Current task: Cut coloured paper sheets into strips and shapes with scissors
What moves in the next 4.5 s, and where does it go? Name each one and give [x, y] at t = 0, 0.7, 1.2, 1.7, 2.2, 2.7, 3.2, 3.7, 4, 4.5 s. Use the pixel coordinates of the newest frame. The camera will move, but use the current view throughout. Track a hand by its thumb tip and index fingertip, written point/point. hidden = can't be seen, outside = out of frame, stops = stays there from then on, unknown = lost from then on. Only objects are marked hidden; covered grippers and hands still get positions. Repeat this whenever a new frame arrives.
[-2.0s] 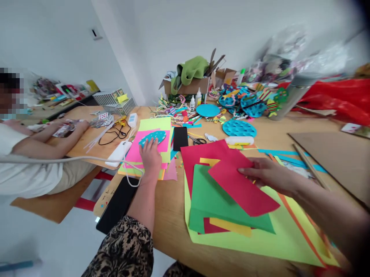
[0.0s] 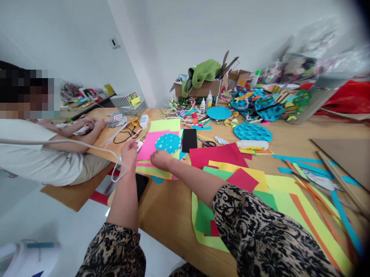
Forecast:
bright pink paper sheet: [150, 145] [156, 128] [225, 192] [258, 209] [255, 205] [255, 205] [255, 205] [255, 205] [253, 203] [267, 210]
red-handled scissors: outside outside outside outside outside outside outside outside outside [328, 250]
left hand: [136, 145]/[136, 140] [142, 150]/[142, 150] [191, 168]/[183, 156] [248, 206]/[252, 197] [252, 225]/[254, 210] [315, 233]/[309, 205] [312, 242]/[296, 202] [282, 253]/[281, 249] [274, 244]/[278, 249] [290, 246]/[294, 247]
right hand: [151, 163]/[150, 158] [164, 125]/[164, 126] [271, 197]/[256, 198] [310, 203]/[280, 194] outside outside outside outside outside [320, 242]/[334, 251]

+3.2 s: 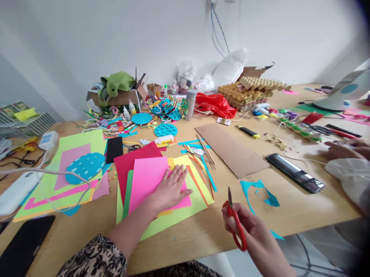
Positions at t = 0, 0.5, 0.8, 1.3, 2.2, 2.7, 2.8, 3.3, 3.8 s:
bright pink paper sheet: [157, 185] [157, 185] [156, 184] [158, 184] [159, 173] [163, 175] [162, 174] [167, 169] [168, 171]
red-handled scissors: [234, 219] [216, 203] [213, 204] [198, 190] [193, 177] [198, 155] [197, 157] [201, 157] [198, 160]
left hand: [192, 191]/[187, 170] [181, 208]/[181, 206] [177, 206]/[180, 208] [180, 201]/[183, 200] [160, 175]/[161, 168] [169, 179]/[161, 170] [165, 176]/[157, 168] [168, 176]/[165, 173] [156, 172]/[156, 170]
right hand: [225, 216]/[224, 217] [211, 197]/[211, 205] [206, 198]/[208, 206] [187, 189]/[196, 190] [182, 179]/[191, 177] [187, 158]/[195, 157] [187, 159]/[195, 158] [191, 158]/[197, 159] [189, 161]/[197, 160]

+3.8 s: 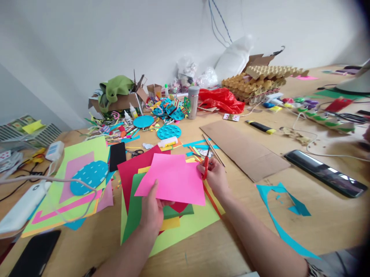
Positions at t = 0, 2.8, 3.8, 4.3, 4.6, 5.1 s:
bright pink paper sheet: [172, 179] [148, 170] [141, 175] stops
red-handled scissors: [206, 165] [197, 176] [184, 195] stops
left hand: [159, 180]/[160, 177] [170, 179]/[166, 173] [165, 171]/[168, 166] [170, 172]/[167, 167] stops
right hand: [195, 166]/[204, 164] [187, 173]/[194, 174] [174, 190]/[181, 197] stops

